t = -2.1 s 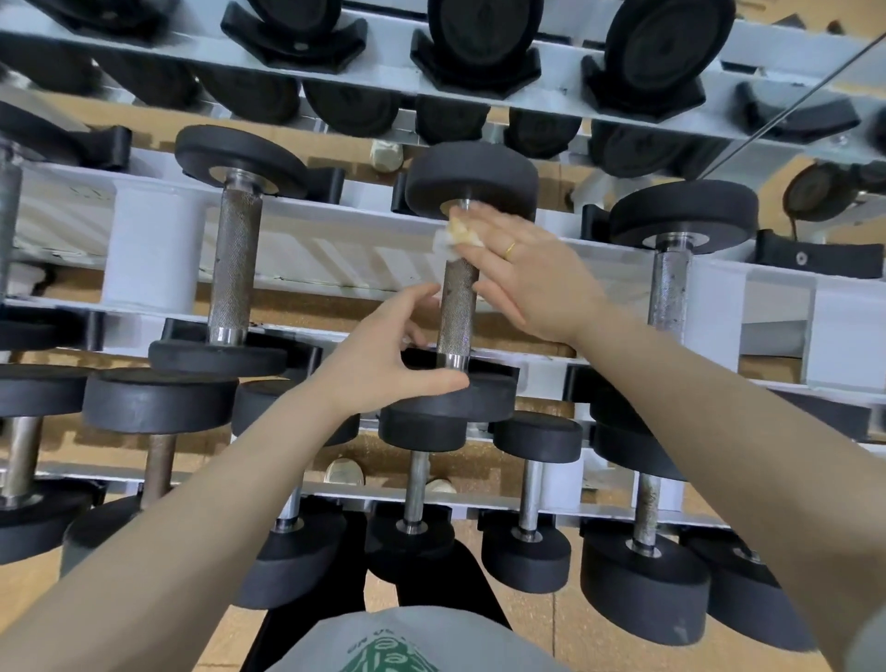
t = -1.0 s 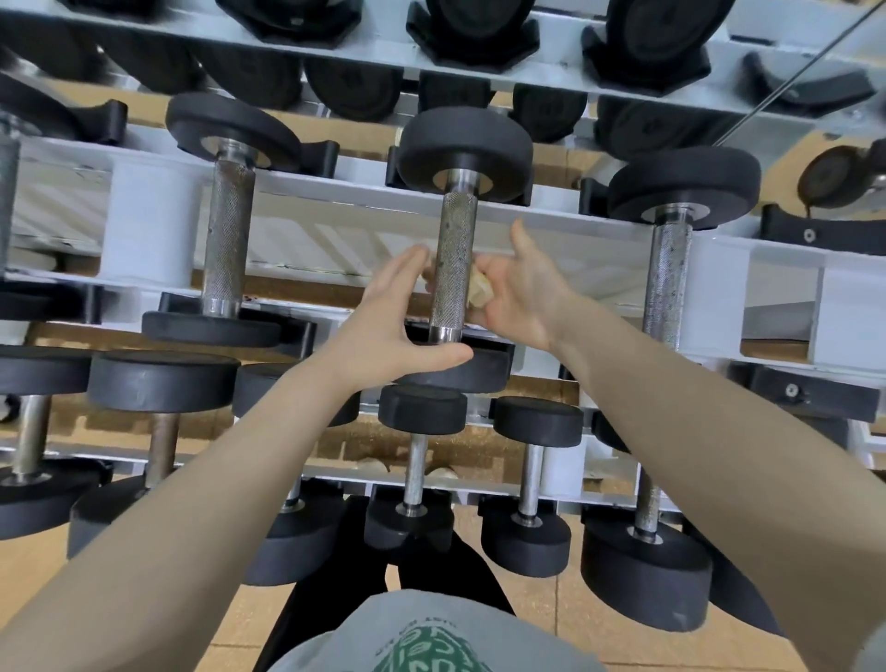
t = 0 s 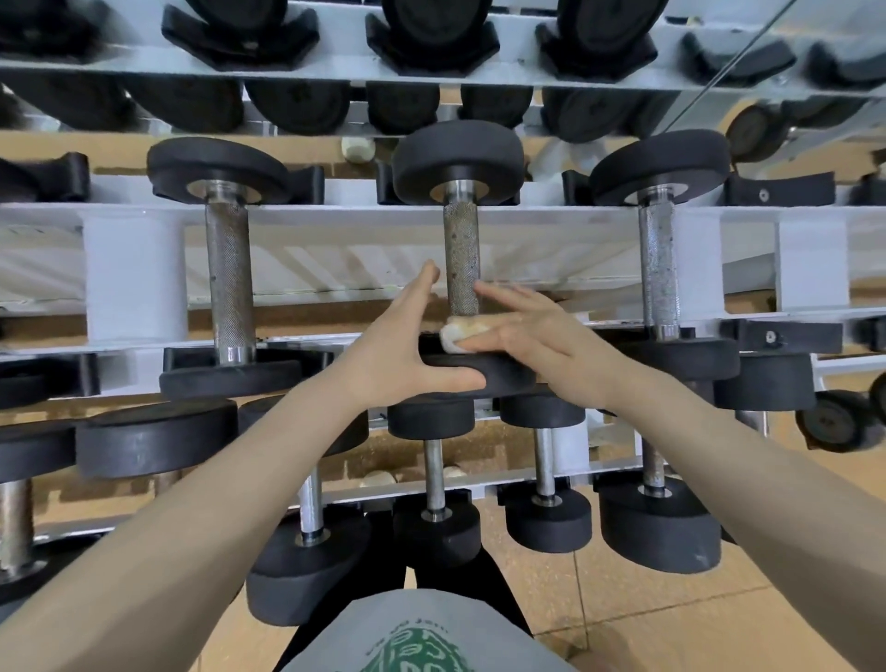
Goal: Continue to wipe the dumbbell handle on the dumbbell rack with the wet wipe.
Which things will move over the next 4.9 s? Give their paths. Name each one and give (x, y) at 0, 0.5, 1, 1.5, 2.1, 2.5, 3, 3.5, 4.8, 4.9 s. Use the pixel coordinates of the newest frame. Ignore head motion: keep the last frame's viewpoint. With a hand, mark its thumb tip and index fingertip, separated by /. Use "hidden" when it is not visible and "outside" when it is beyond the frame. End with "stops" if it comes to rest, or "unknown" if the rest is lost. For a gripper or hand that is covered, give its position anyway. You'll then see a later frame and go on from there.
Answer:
yellow-stained wet wipe: (458, 334) (476, 332) (479, 336) (654, 325) (699, 328) (678, 300) (680, 227) (699, 229) (661, 294) (687, 314)
left hand: (487, 378)/(437, 256) (489, 377)/(439, 253) (494, 370)/(423, 255) (616, 303)/(605, 283) (664, 272)/(692, 317) (625, 290)/(629, 281) (701, 307)/(665, 244) (689, 332)/(669, 265) (697, 341)/(652, 278) (689, 341)/(648, 278)
right hand: (493, 325)/(450, 336) (490, 313)/(475, 342) (500, 333)/(475, 346) (652, 287)/(624, 309) (675, 305)/(697, 309) (706, 294)/(716, 288) (699, 226)/(713, 235) (688, 225)/(698, 225) (673, 297)/(644, 291) (701, 319)/(648, 318)

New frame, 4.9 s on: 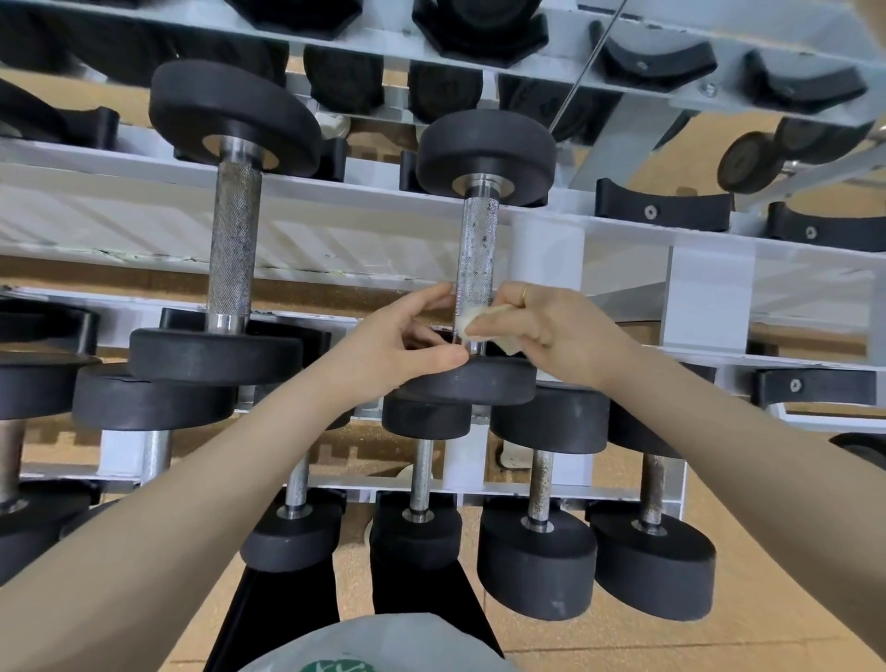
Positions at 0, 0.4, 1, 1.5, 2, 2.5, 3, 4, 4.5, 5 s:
yellow-stained wet wipe: (485, 327) (479, 332) (479, 320) (491, 278) (498, 236) (513, 212) (501, 249) (501, 331) (483, 235) hidden
left hand: (473, 358)/(463, 282) (467, 355)/(464, 283) (465, 359)/(468, 285) (470, 357)/(470, 285) (466, 356)/(471, 283) (465, 355)/(469, 282) (466, 354)/(467, 284) (461, 351)/(445, 270) (461, 350)/(442, 283) (463, 352)/(450, 286)
right hand: (488, 334)/(452, 327) (494, 337)/(459, 335) (503, 314)/(461, 317) (512, 276)/(472, 268) (506, 243)/(480, 204) (507, 207)/(501, 221) (494, 249)/(483, 251) (504, 329)/(497, 351) (498, 233)/(487, 236) (468, 288)/(470, 313)

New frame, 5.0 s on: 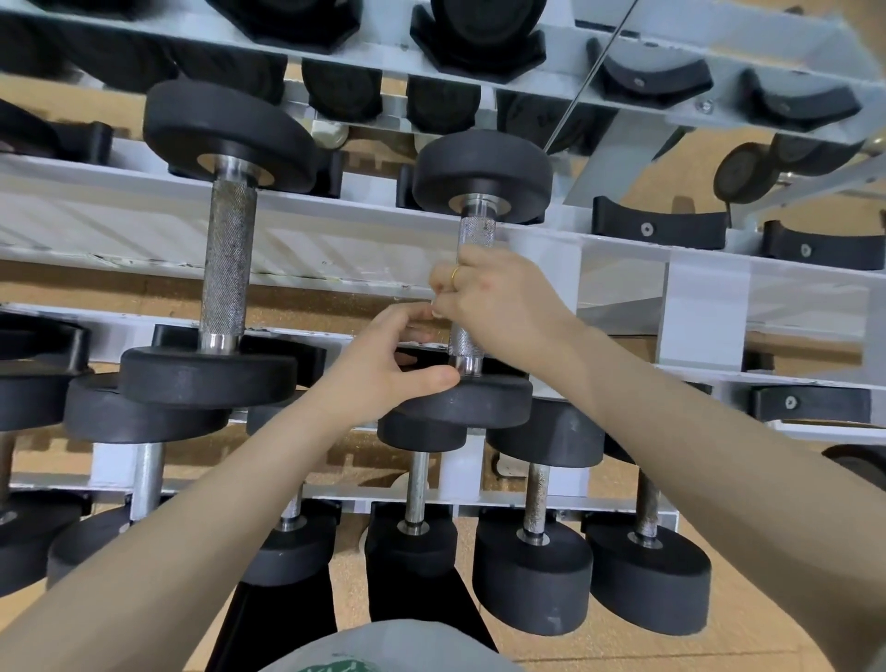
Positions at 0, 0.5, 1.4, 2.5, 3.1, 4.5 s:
yellow-stained wet wipe: hidden hidden hidden (456, 283) (461, 285) (492, 323)
left hand: (459, 374)/(446, 305) (455, 375)/(442, 322) (455, 375)/(420, 319) (451, 376)/(416, 320) (452, 376)/(416, 323) (447, 372)/(429, 324)
right hand: (464, 307)/(466, 332) (456, 318)/(463, 332) (446, 261)/(438, 269) (484, 278)/(451, 289) (492, 288)/(453, 290) (512, 330)/(489, 327)

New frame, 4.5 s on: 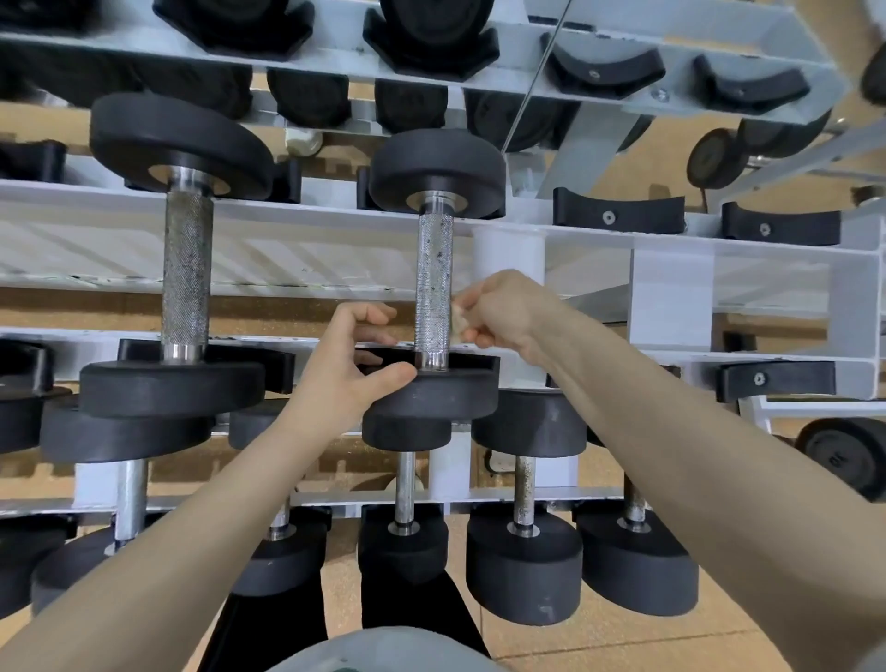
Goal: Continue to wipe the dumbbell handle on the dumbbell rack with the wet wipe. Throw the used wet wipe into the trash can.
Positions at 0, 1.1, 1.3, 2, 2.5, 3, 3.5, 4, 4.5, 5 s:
yellow-stained wet wipe: (458, 317) (418, 270) (410, 260) (435, 348) (333, 555) outside outside outside hidden hidden
left hand: (410, 368)/(392, 322) (416, 367)/(379, 331) (408, 368)/(379, 331) (359, 365)/(378, 330) (322, 527)/(324, 528) outside outside outside outside outside
right hand: (479, 324)/(455, 322) (417, 295)/(389, 297) (434, 253)/(400, 242) (431, 325)/(412, 318) (367, 539)/(350, 533) outside outside outside outside outside

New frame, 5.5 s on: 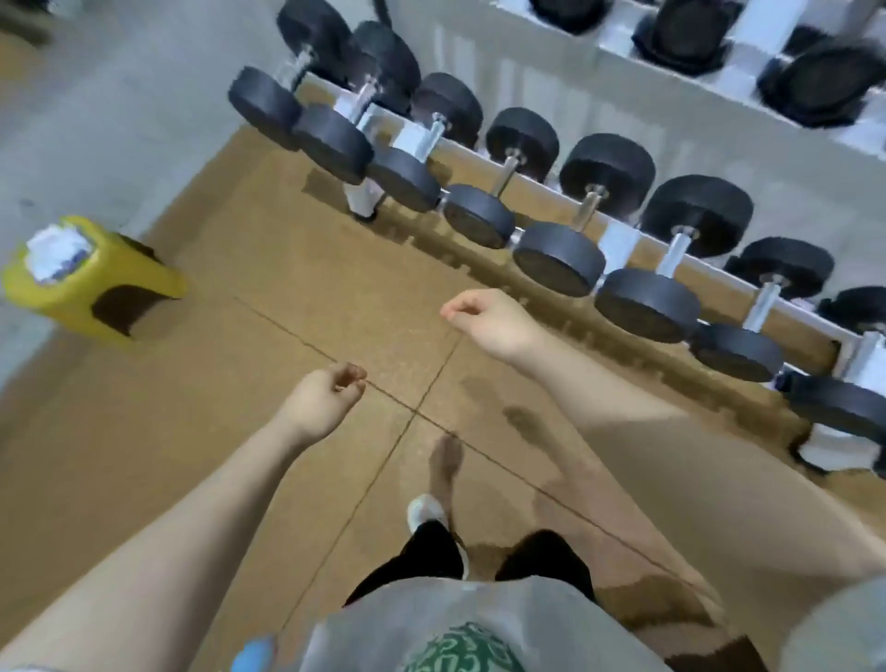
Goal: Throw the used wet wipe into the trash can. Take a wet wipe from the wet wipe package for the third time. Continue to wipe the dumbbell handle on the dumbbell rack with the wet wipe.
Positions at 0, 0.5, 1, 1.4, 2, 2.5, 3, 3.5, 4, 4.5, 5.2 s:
white wet wipe: (58, 254) (58, 254) (58, 254) (58, 254) (48, 251) (46, 253) outside outside (135, 26) (217, 7) (312, 80)
left hand: (364, 381)/(365, 378) (161, 305)/(167, 300) (85, 229)/(96, 228) outside (38, 255)/(30, 253) (38, 256)/(34, 258) outside outside outside/(94, 8) outside (248, 46)/(264, 47)
right hand: (445, 311)/(436, 312) (187, 243)/(196, 254) (96, 184)/(120, 207) (17, 183)/(35, 194) (46, 236)/(42, 233) (46, 242)/(47, 242) outside outside (121, 16)/(146, 11) outside (301, 69)/(300, 69)

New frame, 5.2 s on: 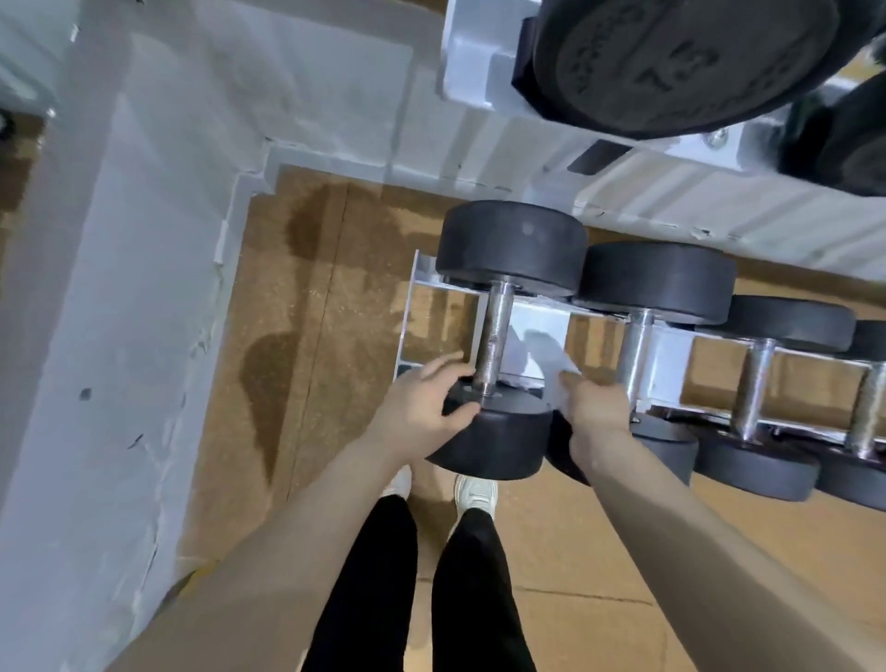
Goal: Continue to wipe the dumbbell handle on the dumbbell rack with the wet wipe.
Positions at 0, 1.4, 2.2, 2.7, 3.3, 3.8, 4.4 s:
white wet wipe: (550, 363) (493, 364) (482, 311) (481, 302) (492, 316) (507, 305) (543, 334)
left hand: (477, 401)/(477, 364) (474, 416)/(467, 387) (478, 418)/(466, 388) (479, 414)/(468, 392) (477, 413)/(467, 392) (479, 413)/(472, 389) (482, 358)/(468, 344)
right hand: (561, 377)/(560, 378) (509, 369)/(485, 364) (510, 332)/(490, 318) (521, 340)/(514, 334) (510, 342)/(480, 328) (489, 318)/(507, 322) (538, 327)/(526, 323)

